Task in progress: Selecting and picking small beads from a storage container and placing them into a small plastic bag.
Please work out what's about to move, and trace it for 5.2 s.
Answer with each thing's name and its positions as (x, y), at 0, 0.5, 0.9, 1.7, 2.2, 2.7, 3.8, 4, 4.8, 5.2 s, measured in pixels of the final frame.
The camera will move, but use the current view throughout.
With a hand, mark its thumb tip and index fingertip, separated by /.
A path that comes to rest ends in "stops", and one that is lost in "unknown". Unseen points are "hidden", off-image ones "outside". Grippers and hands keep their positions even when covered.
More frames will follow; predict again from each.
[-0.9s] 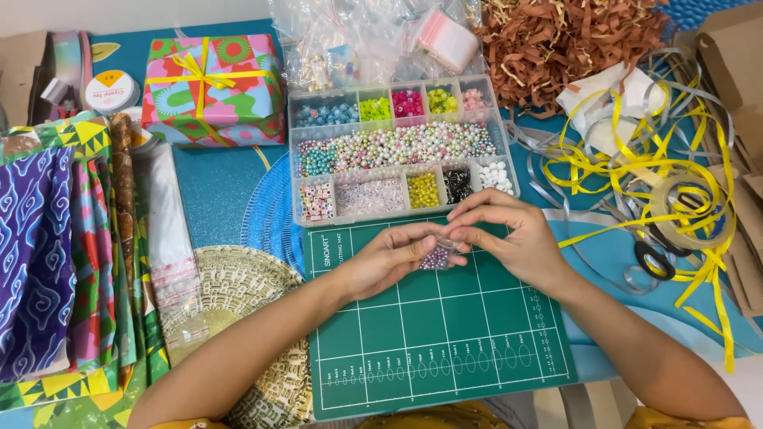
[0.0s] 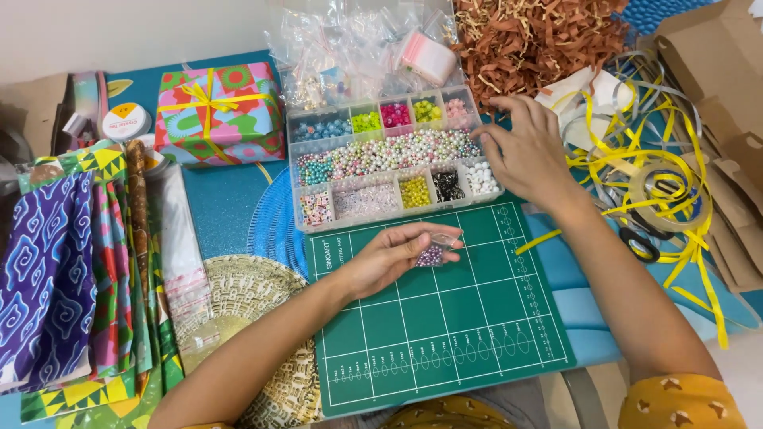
right hand: (486, 137)/(481, 137) (477, 144)/(476, 149) (470, 149)/(474, 155) (470, 155)/(472, 157) (467, 155)/(472, 154) (445, 230)/(439, 224) (482, 142)/(483, 146) (481, 141)/(480, 138) (463, 159)/(465, 153) (462, 156)/(463, 153)

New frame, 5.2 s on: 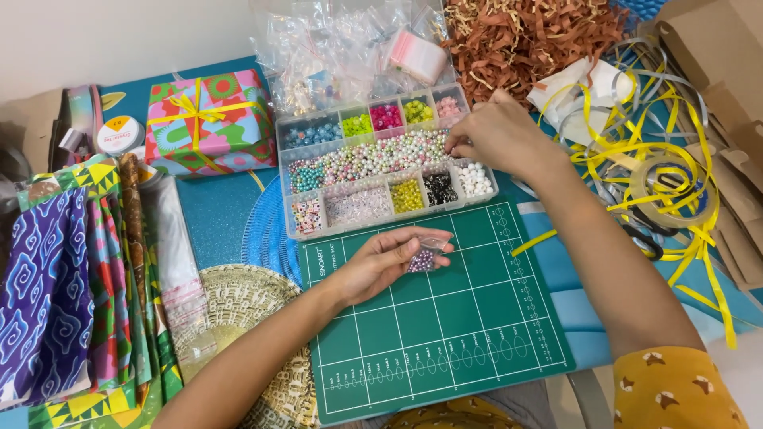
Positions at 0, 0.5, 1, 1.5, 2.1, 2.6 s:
right hand: (456, 155)/(457, 152) (456, 207)/(450, 200) (445, 230)/(434, 229) (444, 226)/(434, 220) (449, 227)/(432, 229) (446, 231)/(426, 227)

